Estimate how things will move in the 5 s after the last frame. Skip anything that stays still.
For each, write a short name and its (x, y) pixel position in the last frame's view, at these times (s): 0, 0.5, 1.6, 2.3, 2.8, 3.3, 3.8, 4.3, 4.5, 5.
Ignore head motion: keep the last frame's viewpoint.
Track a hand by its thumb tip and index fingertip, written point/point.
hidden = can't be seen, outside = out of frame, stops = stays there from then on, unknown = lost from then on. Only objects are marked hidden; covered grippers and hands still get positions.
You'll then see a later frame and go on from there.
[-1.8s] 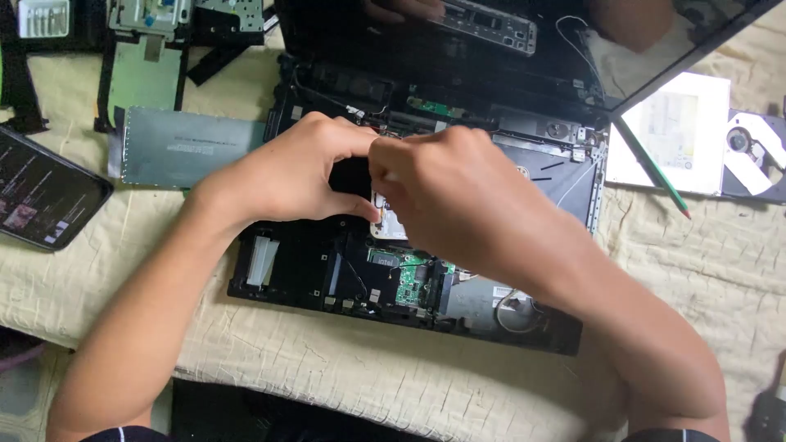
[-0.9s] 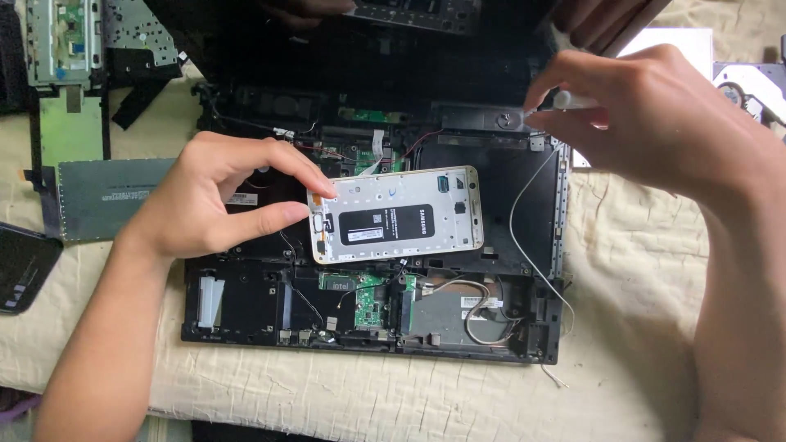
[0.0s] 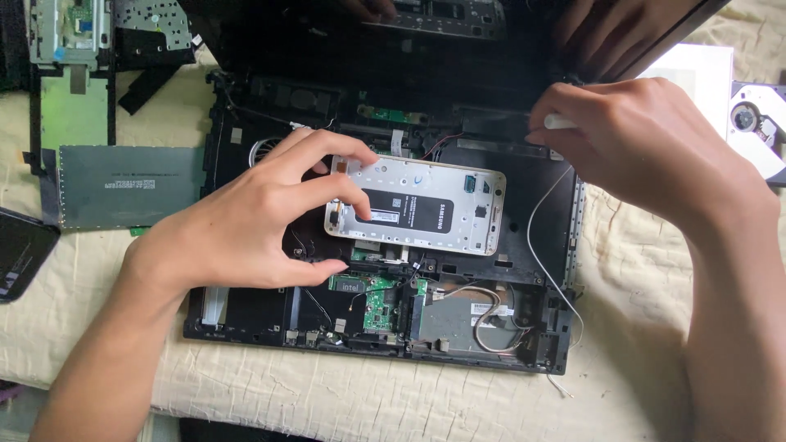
white precision screwdriver: (556, 122) (547, 137) (429, 207) (435, 219) (442, 236) (423, 160) (408, 199) (403, 198) (405, 198) (411, 192)
left hand: (343, 263)/(358, 223) (359, 248)/(371, 210) (355, 235)/(343, 217) (306, 212)/(320, 194) (284, 198)/(297, 184) (286, 192)/(320, 187) (333, 197)/(329, 191) (323, 190)/(322, 186) stops
right hand: (548, 133)/(546, 129) (535, 158)/(531, 143) (362, 216)/(373, 225) (393, 214)/(350, 195) (429, 195)/(378, 202) (328, 191)/(363, 174) (362, 214)/(377, 210) (354, 211)/(367, 204) (356, 210)/(369, 203) (358, 202)/(372, 195)

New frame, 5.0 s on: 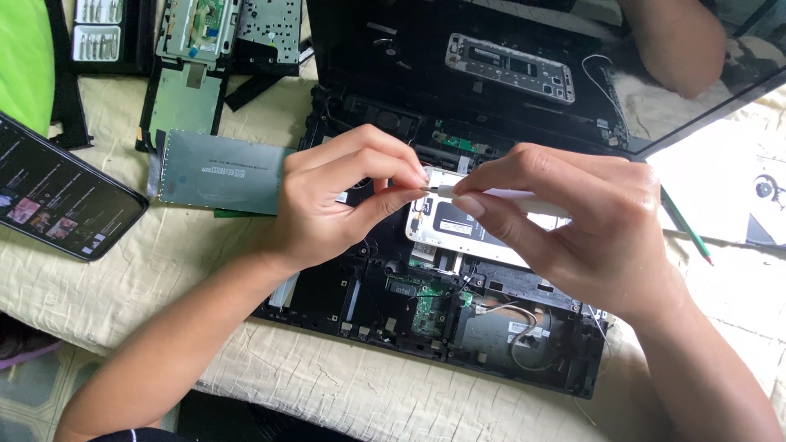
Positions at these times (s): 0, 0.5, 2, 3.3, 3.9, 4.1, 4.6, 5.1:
white precision screwdriver: (506, 199) (506, 201) (497, 197) (490, 198) (490, 199) (494, 197) (508, 191) (494, 202)
left hand: (422, 191)/(422, 185) (414, 192)/(416, 188) (405, 184)/(403, 182) (398, 181)/(401, 179) (401, 184)/(403, 181) (408, 186)/(411, 182) (407, 185)/(387, 161) (409, 184)/(398, 173)
right hand: (459, 201)/(470, 197) (465, 206)/(470, 201) (461, 206)/(463, 192) (464, 204)/(467, 190) (462, 206)/(467, 190) (464, 201)/(466, 188) (482, 193)/(483, 179) (468, 209)/(474, 196)

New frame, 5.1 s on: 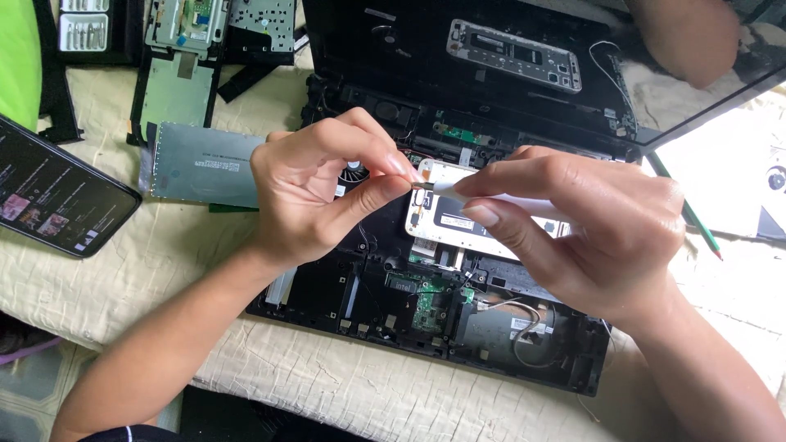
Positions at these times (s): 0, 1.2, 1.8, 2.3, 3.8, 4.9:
white Samsung phone with back removed: (472, 220) (472, 220) (472, 220) (472, 220) (451, 244) (425, 244)
white precision screwdriver: (499, 198) (495, 197) (500, 189) (481, 178) (435, 181) (417, 183)
left hand: (409, 179)/(397, 167) (409, 179)/(394, 166) (408, 187)/(397, 184) (436, 202)/(402, 158) (379, 196)/(414, 181) (424, 239)/(403, 201)
right hand: (470, 206)/(477, 192) (462, 199)/(469, 191) (469, 186)/(466, 178) (476, 157)/(464, 177) (406, 206)/(420, 196) (374, 193)/(426, 186)

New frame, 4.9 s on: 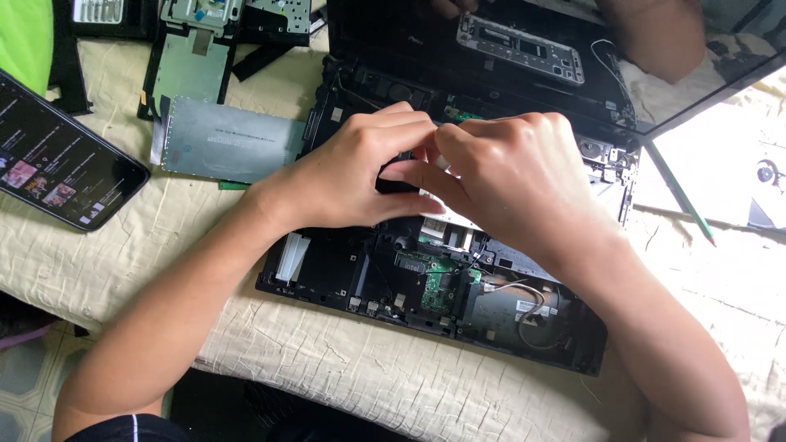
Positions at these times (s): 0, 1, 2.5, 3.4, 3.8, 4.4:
white Samsung phone with back removed: (454, 214) (445, 212) (434, 212) (440, 213) (437, 208) (451, 212)
left hand: (449, 213)/(428, 176) (442, 192)/(447, 172) (443, 198)/(438, 169) (442, 214)/(427, 178) (428, 222)/(437, 175) (431, 224)/(456, 150)
right hand: (399, 168)/(449, 164) (410, 197)/(444, 179) (414, 166)/(464, 182) (450, 183)/(455, 190) (461, 164)/(458, 171) (448, 179)/(453, 197)

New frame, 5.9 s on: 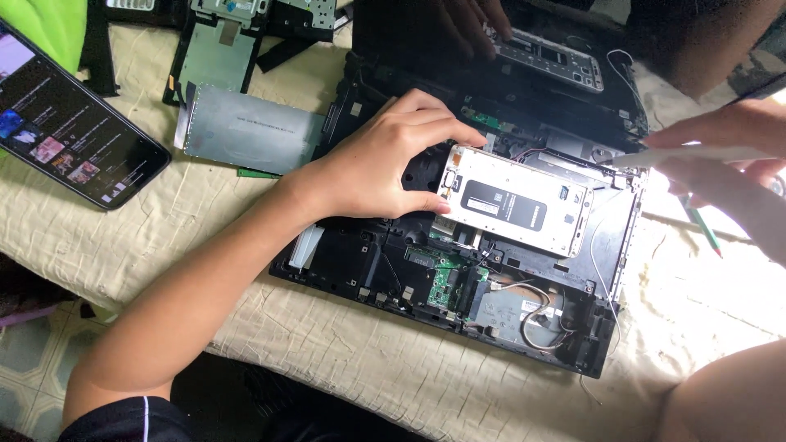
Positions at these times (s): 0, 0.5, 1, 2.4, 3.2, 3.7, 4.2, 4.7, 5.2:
white Samsung phone with back removed: (513, 200) (514, 206) (546, 214) (521, 202) stops
white precision screwdriver: (688, 155) (733, 182) (765, 162) hidden hidden (617, 154) (561, 203) (534, 220) (564, 236)
left hand: (446, 217)/(479, 145) (448, 225)/(489, 155) (533, 218)/(538, 164) (559, 162)/(590, 64) (452, 104)/(445, 80) (460, 123)/(444, 122) (496, 191)/(487, 173) (518, 211)/(513, 196) (499, 194)/(497, 186)
right hand: (676, 171)/(643, 138) (719, 146)/(731, 138) (772, 207)/(718, 158) (630, 154)/(616, 144) (611, 152)/(628, 150) (610, 162)/(621, 148) (529, 211)/(528, 217) (508, 220)/(504, 236) (533, 234)/(499, 214)

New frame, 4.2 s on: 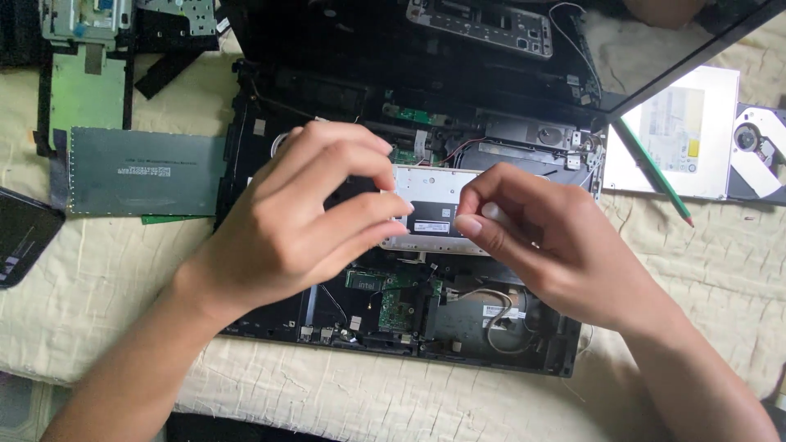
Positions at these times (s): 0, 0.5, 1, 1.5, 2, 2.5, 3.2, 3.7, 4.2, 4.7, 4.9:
white precision screwdriver: (495, 216) (464, 243) (493, 265) (496, 256) (502, 281) (471, 260) (445, 258) (440, 257) (442, 259) (562, 257) (498, 252)
left hand: (413, 219)/(395, 203) (430, 251)/(420, 236) (400, 240)/(397, 229) (369, 244)/(373, 225) (372, 233)/(382, 220) (382, 253)/(395, 241) (373, 236)/(388, 230) (374, 234)/(387, 231) (382, 236)/(385, 232) (389, 280)/(395, 149) (378, 256)/(402, 162)
right hand: (459, 232)/(462, 235) (433, 249)/(435, 263) (458, 268)/(423, 243) (510, 268)/(461, 219) (490, 330)/(492, 250) (461, 288)/(471, 251) (449, 284)/(444, 255) (447, 265)/(441, 253) (439, 254)/(444, 245) (512, 263)/(533, 239) (455, 262)/(483, 257)

